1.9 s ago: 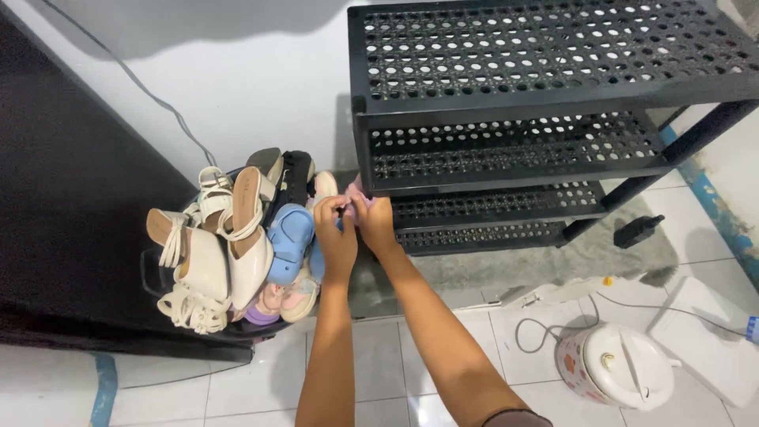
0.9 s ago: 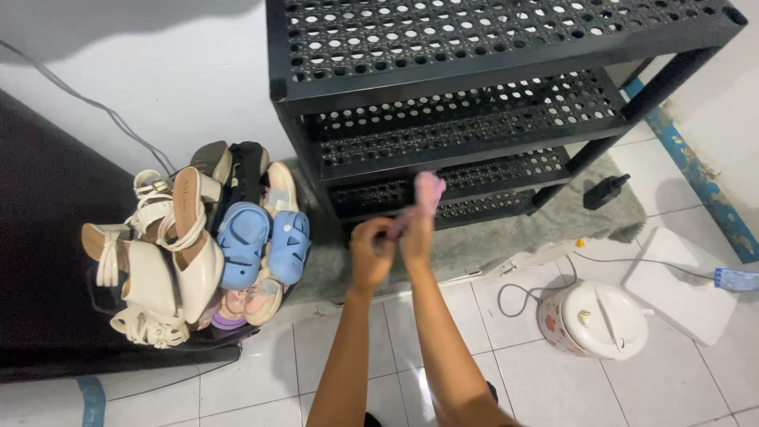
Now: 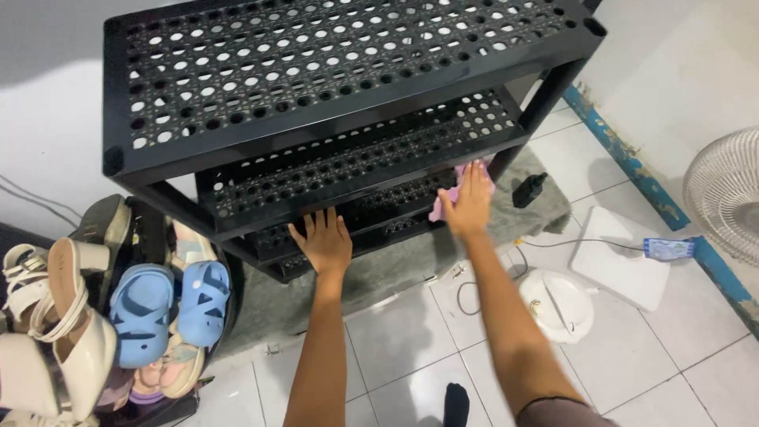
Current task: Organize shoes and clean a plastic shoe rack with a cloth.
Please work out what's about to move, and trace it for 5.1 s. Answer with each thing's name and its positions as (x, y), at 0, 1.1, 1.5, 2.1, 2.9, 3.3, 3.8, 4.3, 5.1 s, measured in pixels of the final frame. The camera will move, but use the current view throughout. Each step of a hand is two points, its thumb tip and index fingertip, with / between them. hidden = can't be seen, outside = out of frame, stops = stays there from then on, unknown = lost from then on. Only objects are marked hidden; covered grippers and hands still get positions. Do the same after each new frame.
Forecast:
pink cleaning cloth: (460, 192) (501, 175) (487, 169) (461, 184) (449, 191) (458, 193) (345, 232) (359, 287) (348, 255)
left hand: (339, 217)/(329, 205) (332, 220)/(322, 206) (331, 222)/(321, 210) (334, 222)/(324, 209) (332, 221)/(322, 208) (332, 226)/(318, 209) (324, 234)/(312, 218) (339, 263)/(328, 251) (290, 264)/(284, 256)
right hand: (437, 195)/(467, 164) (494, 172)/(503, 167) (478, 155)/(500, 149) (432, 179)/(456, 158) (399, 188)/(413, 166) (414, 194)/(417, 196) (364, 217)/(351, 219) (375, 276)/(359, 276) (312, 252)/(314, 232)

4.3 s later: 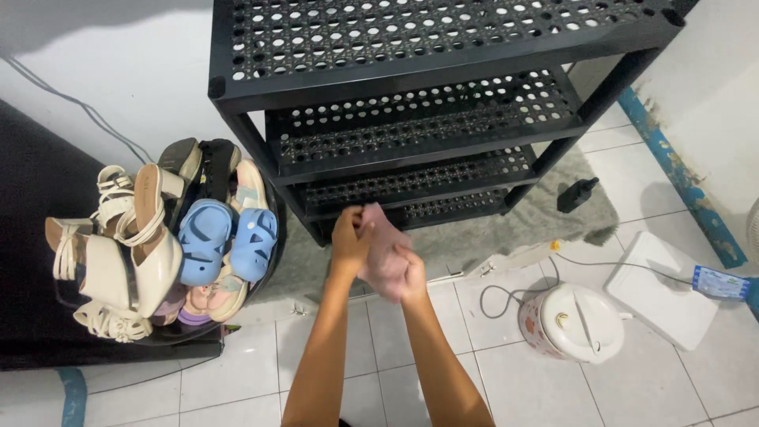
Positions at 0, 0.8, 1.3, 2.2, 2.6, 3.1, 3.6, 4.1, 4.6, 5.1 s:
pink cleaning cloth: (385, 251) (379, 224) (374, 223) (407, 213) (422, 209) (420, 210) (490, 197) (494, 195) (500, 192) (534, 180)
left hand: (370, 223)/(361, 209) (323, 222)/(319, 214) (331, 220)/(321, 210) (333, 220)/(324, 209) (328, 225)/(322, 215) (397, 209)/(383, 197) (403, 205)/(391, 195) (407, 203)/(396, 190) (402, 203)/(391, 191) (400, 204)/(388, 193)
right hand: (402, 245)/(387, 244) (345, 215)/(350, 197) (340, 226)/(336, 213) (374, 213)/(377, 201) (414, 211)/(430, 193) (407, 218)/(414, 202) (464, 183)/(473, 174) (472, 188)/(493, 174) (468, 182)/(478, 161) (569, 170)/(557, 151)

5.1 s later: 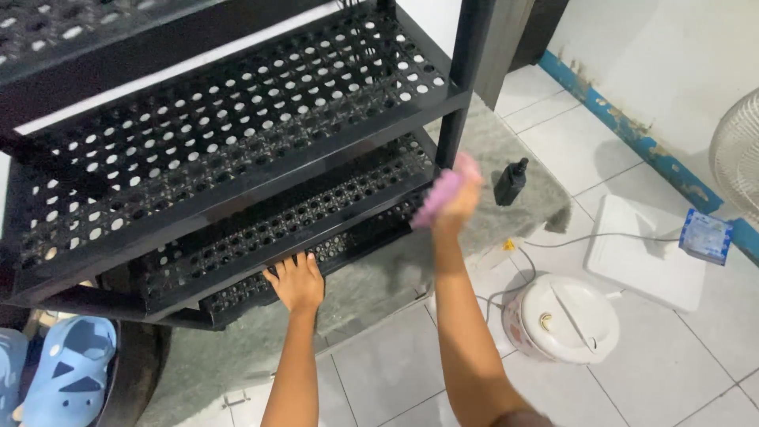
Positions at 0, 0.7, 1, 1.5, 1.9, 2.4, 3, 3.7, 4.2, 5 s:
pink cleaning cloth: (445, 193) (432, 193) (422, 220) (342, 293) (295, 291) (183, 314) (199, 317) (62, 337) (48, 401) outside
black plastic shoe rack: (243, 142) (243, 142) (243, 142) (243, 142) (243, 142) (243, 142) (243, 142) (227, 164) (185, 170) (314, 203)
left hand: (311, 255)/(297, 245) (312, 255)/(298, 245) (314, 256)/(297, 244) (311, 306)/(299, 279) (205, 335)/(165, 327) (160, 344)/(185, 311) (192, 332)/(201, 314) (50, 324)/(49, 293) outside/(3, 280) (133, 252)/(185, 240)
right hand: (477, 174)/(461, 154) (433, 181)/(434, 175) (409, 214)/(421, 207) (341, 291)/(335, 284) (275, 292)/(300, 277) (169, 322)/(179, 303) (183, 320)/(188, 311) outside/(64, 324) outside/(80, 349) (239, 426)/(292, 415)

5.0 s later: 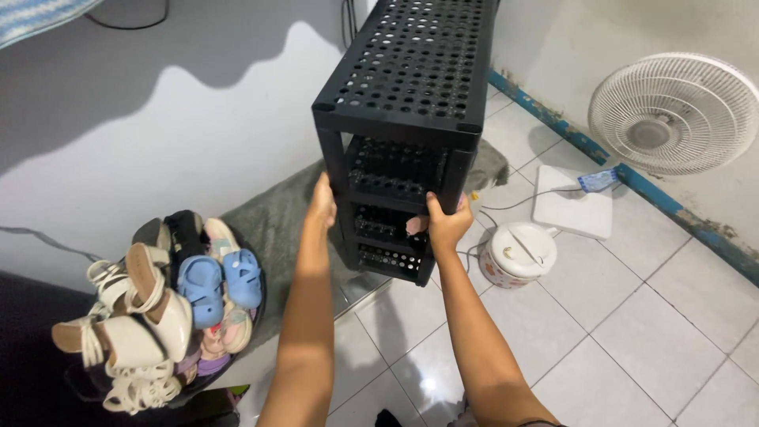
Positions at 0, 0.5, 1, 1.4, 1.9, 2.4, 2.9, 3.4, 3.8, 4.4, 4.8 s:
pink cleaning cloth: (420, 223) (471, 206) (506, 165) (513, 144) (505, 114) (493, 80) (494, 82) (494, 85) hidden hidden hidden
black plastic shoe rack: (409, 136) (435, 123) (439, 102) (443, 86) (434, 81) (416, 84) (392, 98) (388, 89) (373, 94) (359, 84) (361, 104)
left hand: (324, 168)/(343, 163) (379, 161)/(381, 161) (401, 145)/(405, 144) (415, 142)/(417, 144) (437, 143)/(429, 144) (455, 124)/(440, 127) (443, 136)/(427, 142) (340, 156)/(323, 164) (280, 157)/(249, 170) (262, 154)/(247, 158) (290, 182)/(266, 190)
right hand: (430, 189)/(443, 190) (484, 172)/(491, 179) (508, 130)/(510, 132) (512, 108)/(514, 110) (498, 85)/(495, 83) (481, 55)/(476, 61) (462, 82)/(454, 66) (483, 106)/(488, 77) (464, 110)/(480, 105) (464, 93)/(471, 85) (455, 95)/(458, 88)

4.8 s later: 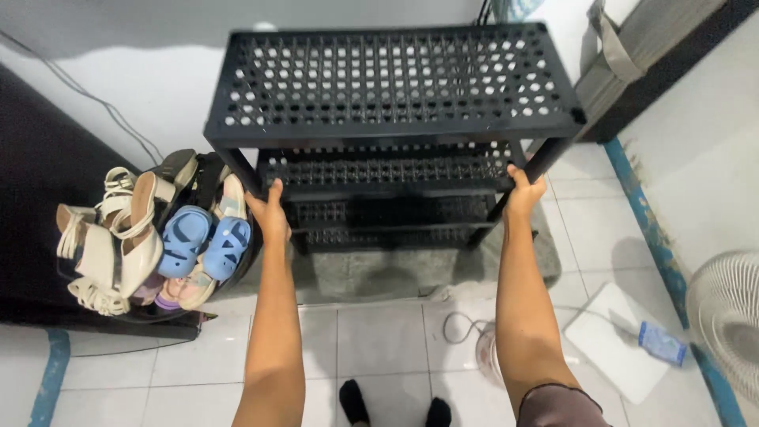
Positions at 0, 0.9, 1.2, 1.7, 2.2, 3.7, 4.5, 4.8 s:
pink cleaning cloth: hidden (507, 102) (290, 118) (303, 115) (264, 122) (461, 98) (502, 114) (445, 125)
black plastic shoe rack: (394, 133) (370, 133) stops
left hand: (278, 183)/(256, 178) (251, 144)/(256, 155) (248, 147)/(248, 157) (245, 147)/(246, 155) (251, 151)/(250, 153) (236, 142)/(234, 145) (236, 144)/(233, 149) (236, 152)/(234, 153)
right hand: (513, 169)/(522, 161) (487, 121)/(520, 105) (256, 157)/(272, 121) (290, 143)/(285, 124) (269, 142)/(249, 135) (462, 134)/(457, 114) (486, 148)/(484, 125) (441, 154)/(444, 140)

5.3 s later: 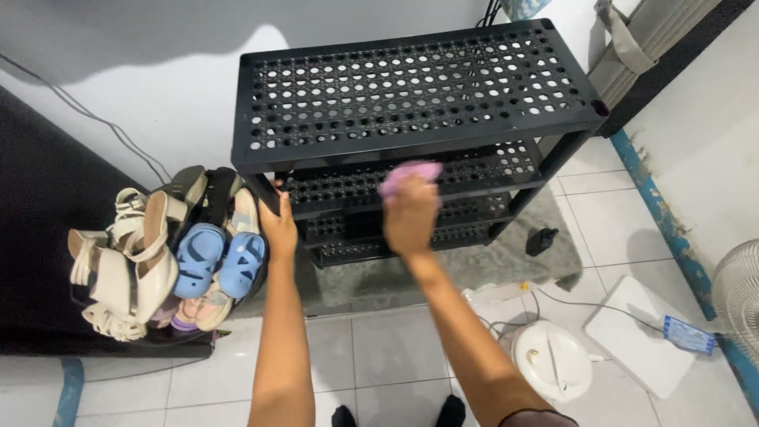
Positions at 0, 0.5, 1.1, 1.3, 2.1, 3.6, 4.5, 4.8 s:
pink cleaning cloth: (409, 179) (383, 194) (325, 189) (302, 190) (441, 237) (415, 220) (383, 225) (475, 223)
left hand: (284, 193)/(277, 184) (285, 192)/(280, 184) (282, 195)/(275, 185) (284, 200)/(276, 185) (414, 209)/(404, 205) (299, 236)/(281, 229) (308, 238)/(287, 235) (341, 250)/(315, 247)
right hand: (388, 199)/(403, 176) (402, 186)/(388, 183) (295, 214)/(306, 187) (291, 219)/(287, 192) (470, 238)/(459, 229) (404, 226)/(403, 218) (376, 227)/(380, 219) (458, 222)/(457, 211)

